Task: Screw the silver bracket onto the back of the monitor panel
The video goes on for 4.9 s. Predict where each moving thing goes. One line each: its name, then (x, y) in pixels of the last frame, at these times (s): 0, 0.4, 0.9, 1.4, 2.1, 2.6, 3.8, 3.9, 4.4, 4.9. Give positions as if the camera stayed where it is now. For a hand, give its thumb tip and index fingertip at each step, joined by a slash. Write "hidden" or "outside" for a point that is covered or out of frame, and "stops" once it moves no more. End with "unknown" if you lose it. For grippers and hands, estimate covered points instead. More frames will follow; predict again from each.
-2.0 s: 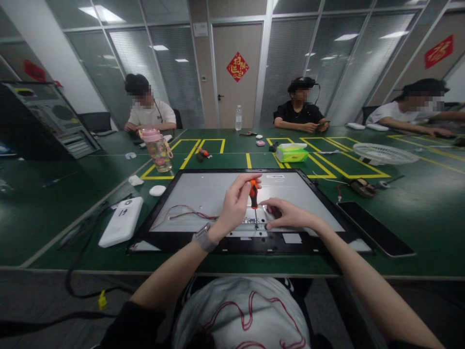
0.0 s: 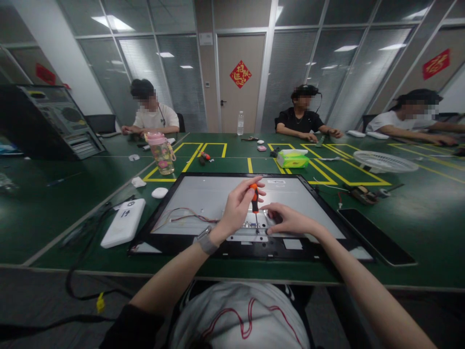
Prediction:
left hand: (257, 190)/(264, 179) (255, 189)/(263, 180) (259, 193)/(265, 184) (257, 191)/(264, 188) (258, 191)/(266, 187) (262, 193)/(262, 191) (263, 195)/(267, 189) (264, 195)/(267, 189) (257, 191)/(265, 184) (258, 194)/(268, 185)

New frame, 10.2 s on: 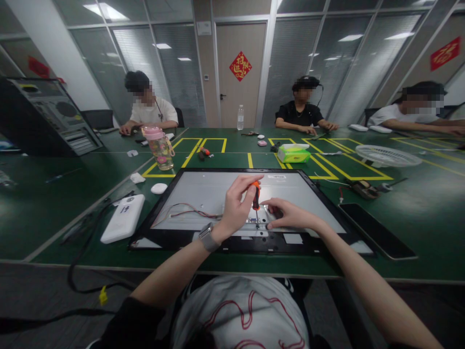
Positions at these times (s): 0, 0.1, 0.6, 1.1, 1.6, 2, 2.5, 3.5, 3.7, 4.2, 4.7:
left hand: (257, 187)/(266, 179) (261, 190)/(265, 182) (255, 186)/(265, 179) (256, 186)/(264, 178) (262, 189)/(262, 180) (258, 186)/(263, 178) (255, 185)/(264, 176) (266, 191)/(266, 185) (259, 187)/(265, 179) stops

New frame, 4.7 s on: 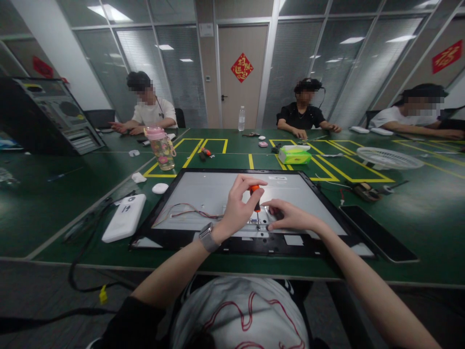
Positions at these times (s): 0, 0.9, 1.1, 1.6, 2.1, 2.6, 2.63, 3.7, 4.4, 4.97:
left hand: (261, 188)/(266, 185) (252, 181)/(263, 177) (256, 184)/(263, 179) (259, 184)/(264, 177) (256, 184)/(261, 178) (259, 187)/(263, 184) (259, 187)/(264, 184) (249, 181)/(259, 174) (255, 185)/(265, 175) (261, 188)/(265, 180)

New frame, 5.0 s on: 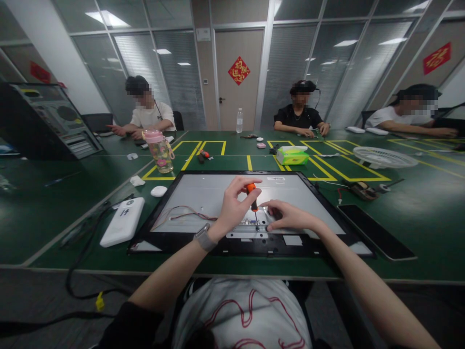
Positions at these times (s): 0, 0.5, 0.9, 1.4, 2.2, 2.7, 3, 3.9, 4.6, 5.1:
left hand: (258, 189)/(262, 180) (261, 191)/(263, 187) (254, 186)/(262, 181) (253, 186)/(261, 179) (253, 186)/(262, 182) (256, 187)/(263, 182) (258, 186)/(271, 178) (265, 189)/(260, 198) (276, 181)/(262, 184) (261, 195)/(276, 202)

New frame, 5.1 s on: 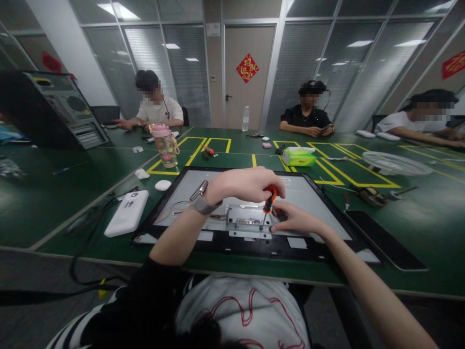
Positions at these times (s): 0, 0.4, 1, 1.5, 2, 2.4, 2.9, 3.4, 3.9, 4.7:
orange and black screwdriver: (269, 203) (266, 203) (264, 205) (264, 209) (281, 206) (281, 201) (260, 199) (265, 204) (263, 204) (258, 202)
left hand: (268, 195)/(283, 203) (280, 191)/(269, 195) (270, 209)/(272, 199) (277, 188)/(271, 189) (290, 212)/(293, 213) (293, 199)/(300, 195) (262, 182)/(273, 181) (272, 193)/(278, 189) (272, 193)/(277, 191) (261, 185)/(269, 185)

